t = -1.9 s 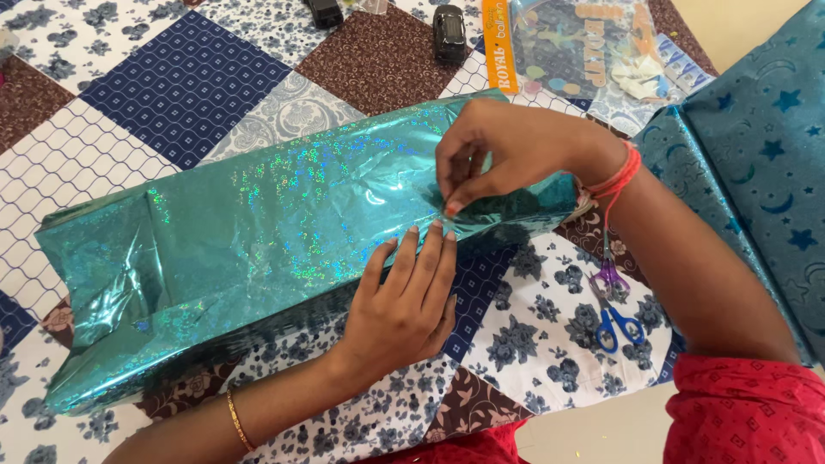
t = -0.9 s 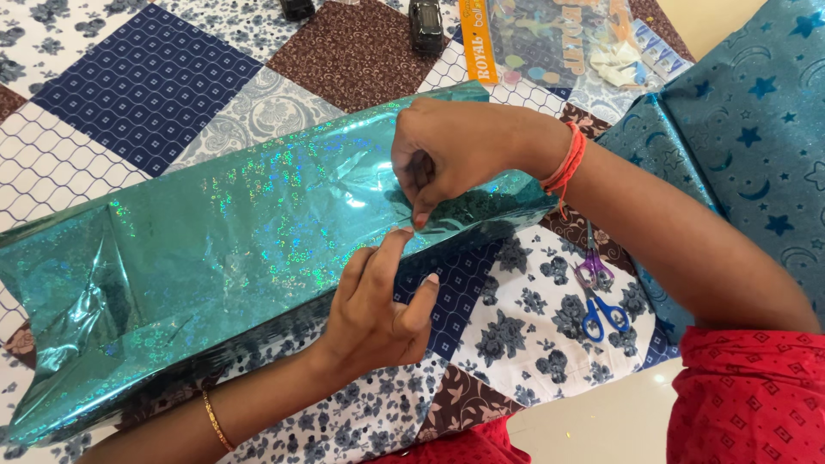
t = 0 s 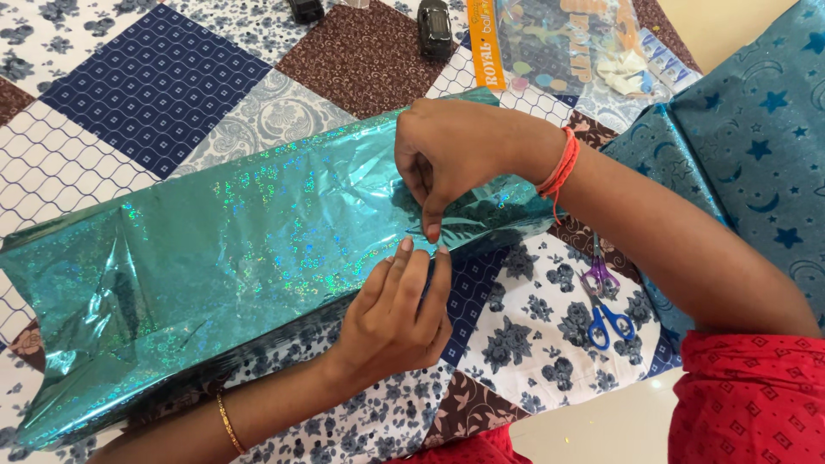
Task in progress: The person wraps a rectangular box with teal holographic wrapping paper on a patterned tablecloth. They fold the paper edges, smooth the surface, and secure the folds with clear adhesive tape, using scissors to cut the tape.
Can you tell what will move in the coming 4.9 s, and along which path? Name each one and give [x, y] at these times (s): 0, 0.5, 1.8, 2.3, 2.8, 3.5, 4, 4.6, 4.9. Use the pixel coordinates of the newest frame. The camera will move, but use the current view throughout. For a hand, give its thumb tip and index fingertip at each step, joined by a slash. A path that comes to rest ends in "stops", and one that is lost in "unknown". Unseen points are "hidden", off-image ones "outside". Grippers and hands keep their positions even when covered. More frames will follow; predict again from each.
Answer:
box wrapped in teal holographic paper: [277, 251] [274, 247] [311, 263] [311, 263] [316, 251] [315, 190] [334, 203] [357, 205] [357, 202]
left hand: [439, 297]/[441, 248] [442, 301]/[447, 270] [373, 377]/[376, 366] [319, 374]/[329, 355] [351, 346]/[357, 330] [305, 274]/[284, 258] [277, 239]/[257, 235] [266, 207]/[255, 187] [272, 201]/[259, 182]
right hand: [431, 234]/[433, 200] [439, 227]/[448, 158] [446, 187]/[453, 126] [379, 152]/[378, 121] [374, 159]/[376, 130] [402, 113]/[434, 114] [420, 153]/[453, 174] [431, 189]/[471, 218] [434, 192]/[467, 219]

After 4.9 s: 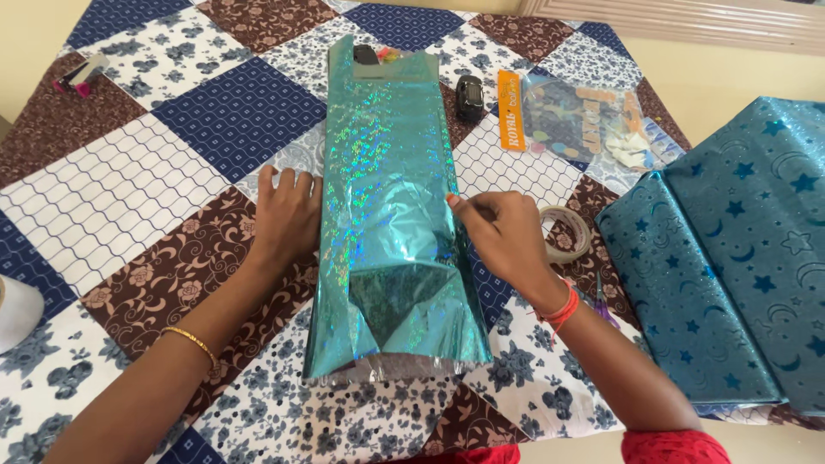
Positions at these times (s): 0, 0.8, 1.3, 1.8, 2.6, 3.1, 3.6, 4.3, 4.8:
left hand: [320, 203]/[312, 188] [298, 245]/[315, 228] [295, 234]/[289, 202] [398, 37]/[398, 4] [452, 53]/[437, 47] [440, 55]/[439, 45] [446, 54]/[428, 49] [441, 45]/[424, 39] [438, 45]/[428, 39]
right hand: [454, 199]/[478, 228] [541, 177]/[534, 184] [505, 112]/[507, 104] [457, 67]/[445, 49] [450, 46]/[454, 44] [457, 55]/[462, 51] [458, 62]/[466, 66] [461, 57]/[471, 65] [453, 63]/[467, 80]

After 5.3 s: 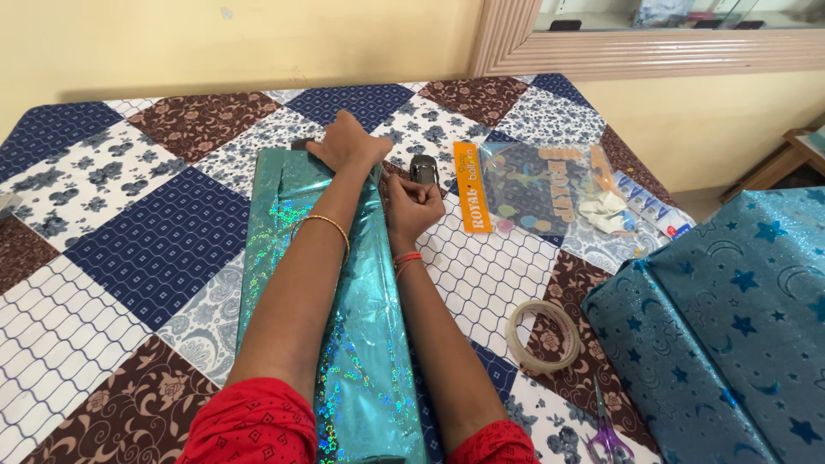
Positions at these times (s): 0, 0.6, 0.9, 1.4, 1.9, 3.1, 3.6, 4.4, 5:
box wrapped in teal holographic paper: [342, 322] [345, 320] [349, 324] [343, 362] stops
strip of clear tape: hidden hidden hidden hidden [484, 314] outside outside hidden hidden
left hand: [383, 149]/[356, 131] [373, 149]/[368, 140] [376, 149]/[364, 141] [428, 166]/[405, 140] [465, 322]/[441, 311] outside outside outside outside
right hand: [398, 170]/[410, 192] [400, 182]/[418, 202] [412, 192]/[432, 214] [465, 238]/[487, 251] [502, 322]/[533, 345] [409, 454]/outside outside [568, 418]/[579, 411] [591, 361]/[598, 361]

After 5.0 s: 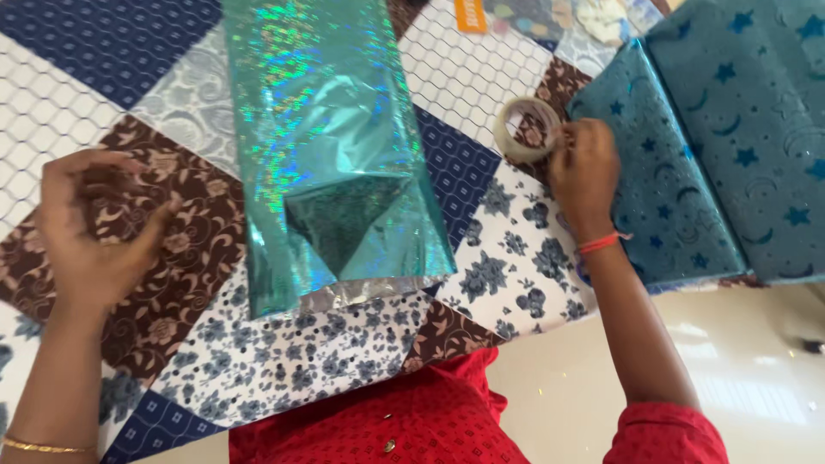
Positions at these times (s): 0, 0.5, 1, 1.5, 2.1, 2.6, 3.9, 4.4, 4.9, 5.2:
left hand: [176, 202]/[118, 164] [183, 210]/[136, 172] [183, 214]/[143, 179] [194, 220]/[156, 176] [211, 236]/[196, 193] [236, 235]/[205, 178] [275, 233]/[218, 144] [281, 229]/[179, 114] [276, 268]/[223, 250] [287, 272]/[297, 256]
right hand: [559, 135]/[565, 135] [517, 151]/[522, 142] [506, 164]/[525, 133] [551, 130]/[574, 111] [375, 344]/[360, 267] [307, 282]/[291, 282] [337, 358]/[317, 339] [358, 299]/[355, 285] [374, 294]/[387, 297] [366, 308]/[363, 292]

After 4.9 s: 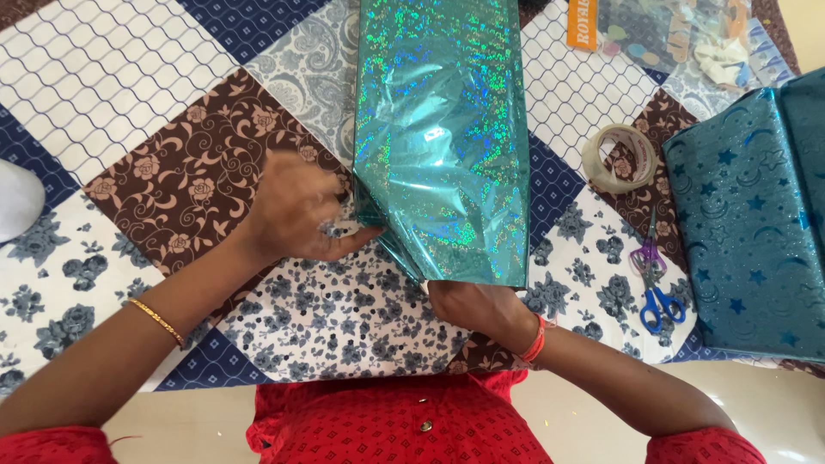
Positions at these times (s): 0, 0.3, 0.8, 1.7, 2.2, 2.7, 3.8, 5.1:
box wrapped in teal holographic paper: [441, 103] [443, 104] [437, 122] [434, 125] [435, 122] [437, 125] [438, 114] [439, 108]
left hand: [375, 232]/[344, 204] [381, 238]/[396, 226] [382, 225]/[393, 211] [375, 232]/[387, 217] [384, 223]/[398, 206] [387, 223]/[404, 213] [374, 249]/[394, 227] [364, 228]/[375, 209]
right hand: [448, 279]/[459, 286] [443, 291]/[444, 275] [509, 397]/[510, 379] [494, 236]/[540, 191] [465, 204]/[537, 163] [460, 188]/[522, 158] [467, 188]/[510, 154] [464, 286]/[467, 290]

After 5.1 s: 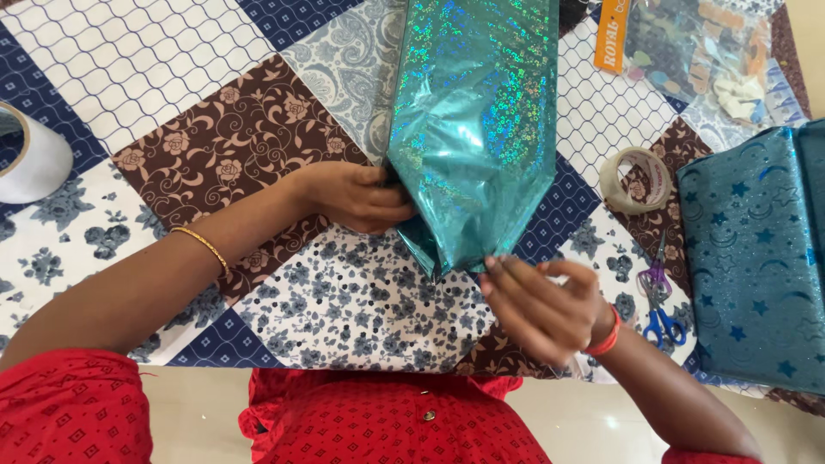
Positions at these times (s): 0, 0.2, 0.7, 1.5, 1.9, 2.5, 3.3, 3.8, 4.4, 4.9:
box wrapped in teal holographic paper: [474, 107] [474, 104] [474, 87] [478, 91] [481, 86] [485, 98] [479, 98] [470, 112] [469, 105] [464, 105]
left hand: [389, 217]/[401, 200] [392, 220]/[421, 200] [396, 221]/[409, 202] [406, 219]/[401, 206] [402, 214]/[397, 203] [399, 215]/[399, 206] [392, 237]/[419, 224] [328, 104]/[324, 99] [366, 159]/[397, 87] [376, 184]/[384, 45]
right hand: [489, 282]/[494, 286] [469, 335]/[492, 349] [507, 313]/[520, 270] [505, 233]/[495, 226] [485, 260]/[479, 243] [501, 280]/[515, 264] [470, 178]/[408, 151] [592, 139]/[595, 107] [544, 187]/[579, 111] [499, 213]/[591, 102]

